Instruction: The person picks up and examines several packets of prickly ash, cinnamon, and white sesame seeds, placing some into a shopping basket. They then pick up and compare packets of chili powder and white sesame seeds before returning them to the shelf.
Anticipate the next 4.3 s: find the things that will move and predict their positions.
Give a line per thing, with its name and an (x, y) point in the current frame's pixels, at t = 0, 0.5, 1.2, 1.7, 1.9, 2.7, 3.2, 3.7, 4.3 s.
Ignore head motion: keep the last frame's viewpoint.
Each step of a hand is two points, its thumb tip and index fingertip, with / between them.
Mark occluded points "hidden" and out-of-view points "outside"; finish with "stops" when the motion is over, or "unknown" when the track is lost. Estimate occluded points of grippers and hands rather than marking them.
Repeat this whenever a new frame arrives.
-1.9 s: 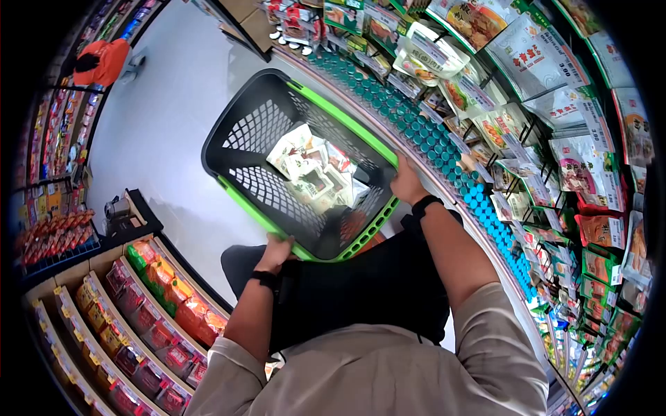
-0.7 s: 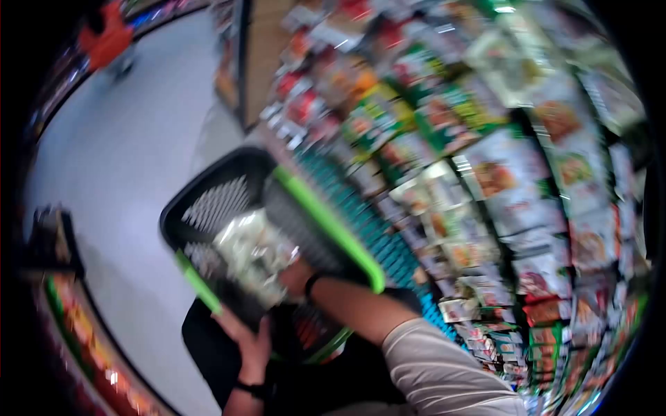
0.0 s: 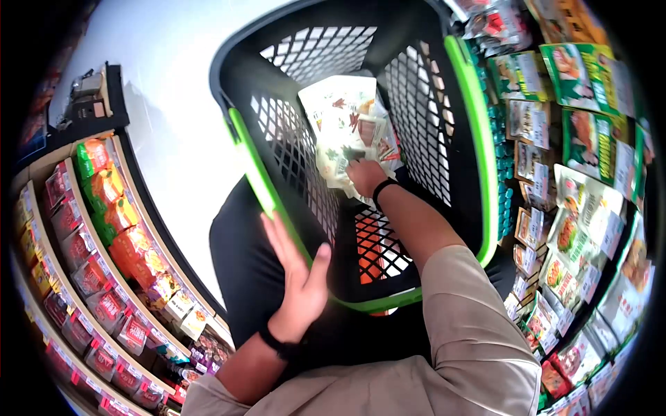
black and green shopping basket: (356, 156) (477, 361) stops
green prickly ash packet: (339, 161) (463, 393) outside hidden hidden hidden hidden hidden hidden
green prickly ash packet: hidden (450, 390) outside outside outside outside outside outside outside
left hand: (325, 248)/(275, 212) (432, 385)/(446, 341) outside/(479, 410) outside outside outside outside outside outside
right hand: (358, 180)/(354, 172) (435, 409)/(453, 403) outside unknown

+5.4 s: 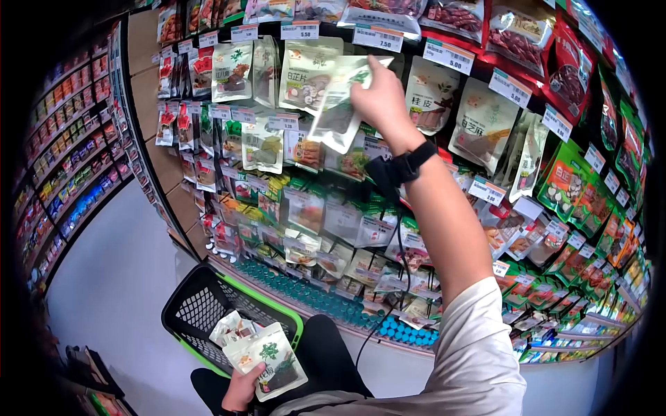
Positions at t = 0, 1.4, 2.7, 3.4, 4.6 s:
green prickly ash packet: (343, 104) (368, 87) (377, 87) (377, 87) hidden
green prickly ash packet: (267, 362) (266, 364) (220, 365) hidden (383, 119)
left hand: (263, 366)/(259, 350) (261, 368)/(258, 352) (279, 378)/(289, 367) (290, 377)/(296, 363) (238, 330)/(242, 313)
right hand: (360, 82)/(374, 56) (380, 75)/(388, 60) (181, 415)/(182, 401) outside/(220, 404) (396, 85)/(401, 65)

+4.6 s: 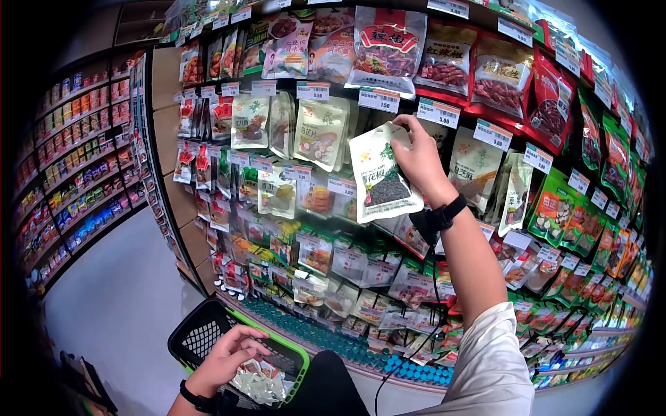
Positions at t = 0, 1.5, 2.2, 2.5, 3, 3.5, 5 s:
green prickly ash packet: (383, 173) (370, 141) (378, 143) (372, 137) hidden hidden hidden
green prickly ash packet: hidden hidden hidden hidden hidden (212, 359) (239, 368)
left hand: (255, 350)/(259, 336) (210, 391)/(232, 388) (206, 394)/(228, 390) (212, 394)/(232, 389) (213, 373)/(218, 370) (208, 365)/(214, 364) (238, 375)/(238, 376)
right hand: (394, 143)/(398, 125) (388, 113)/(392, 100) (396, 123)/(400, 116) (393, 139)/(392, 134) (270, 341)/(269, 338) (258, 375)/(257, 370) (244, 373)/(241, 365)

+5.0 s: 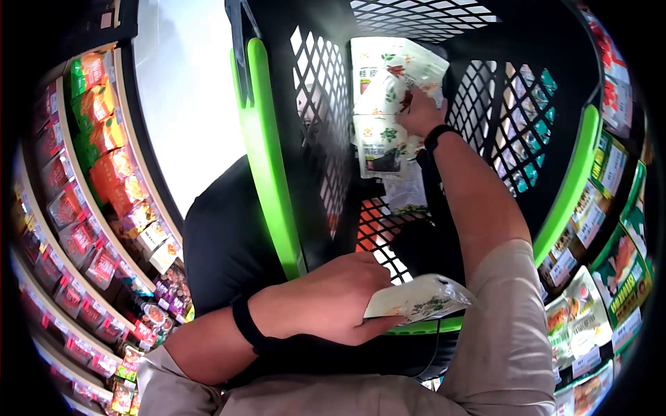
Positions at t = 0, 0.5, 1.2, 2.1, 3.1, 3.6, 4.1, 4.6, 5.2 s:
green prickly ash packet: (418, 300) (405, 356) outside outside outside outside outside hidden outside
green prickly ash packet: (381, 146) (499, 193) outside outside outside outside outside outside outside
cinnamon packet: (416, 88) (506, 181) outside outside hidden hidden hidden hidden hidden
left hand: (393, 318)/(388, 308) (391, 359)/(413, 328) outside outside outside outside outside unknown
right hand: (399, 118)/(412, 95) (491, 252)/(499, 228) outside outside unknown

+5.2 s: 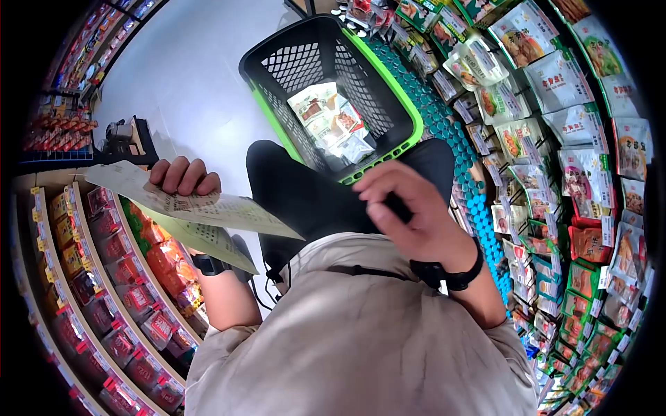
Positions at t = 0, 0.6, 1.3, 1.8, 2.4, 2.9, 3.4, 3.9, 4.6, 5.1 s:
green prickly ash packet: (198, 203) (339, 170) (258, 160) (346, 165) (387, 185) (366, 168) (346, 164) (369, 167) (354, 170) (329, 164)
green prickly ash packet: (208, 241) (342, 101) (396, 145) (419, 134) (433, 167) (416, 162) (398, 155) (421, 158) (412, 156) (390, 138)
left hand: (147, 180)/(153, 183) (315, 148)/(324, 133) (234, 154)/(249, 138) (326, 147)/(333, 131) (375, 173)/(371, 143) (342, 141)/(342, 120) (326, 152)/(328, 125) (351, 149)/(351, 122) (333, 147)/(335, 126) (304, 146)/(308, 125)
right hand: (374, 209)/(375, 204) (400, 166)/(399, 166) (436, 138)/(417, 128) (428, 139)/(417, 126) (498, 138)/(474, 121) unknown

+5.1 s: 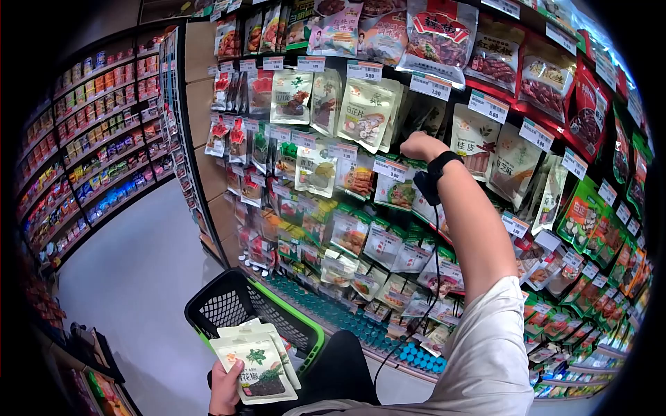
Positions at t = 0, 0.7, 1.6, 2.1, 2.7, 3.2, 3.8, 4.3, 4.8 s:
green prickly ash packet: (255, 369) (299, 337) (243, 347) (239, 353) (249, 357) (246, 358) (248, 361) stops
green prickly ash packet: (281, 348) (317, 300) (428, 144) (429, 137) (428, 130) (428, 127) (418, 124) (420, 129) (424, 125)
left hand: (239, 362)/(239, 353) (285, 333)/(287, 315) (223, 343)/(228, 328) (221, 349)/(226, 334) (231, 353)/(235, 337) (229, 354)/(231, 339) (230, 356)/(231, 342) stops
right hand: (409, 150)/(411, 146) (323, 319)/(310, 315) (447, 125)/(454, 121) (444, 113)/(442, 115) (443, 105)/(442, 109) (449, 98)/(446, 108) (443, 99)/(441, 105) (448, 102)/(448, 107) (444, 111)/(448, 106)

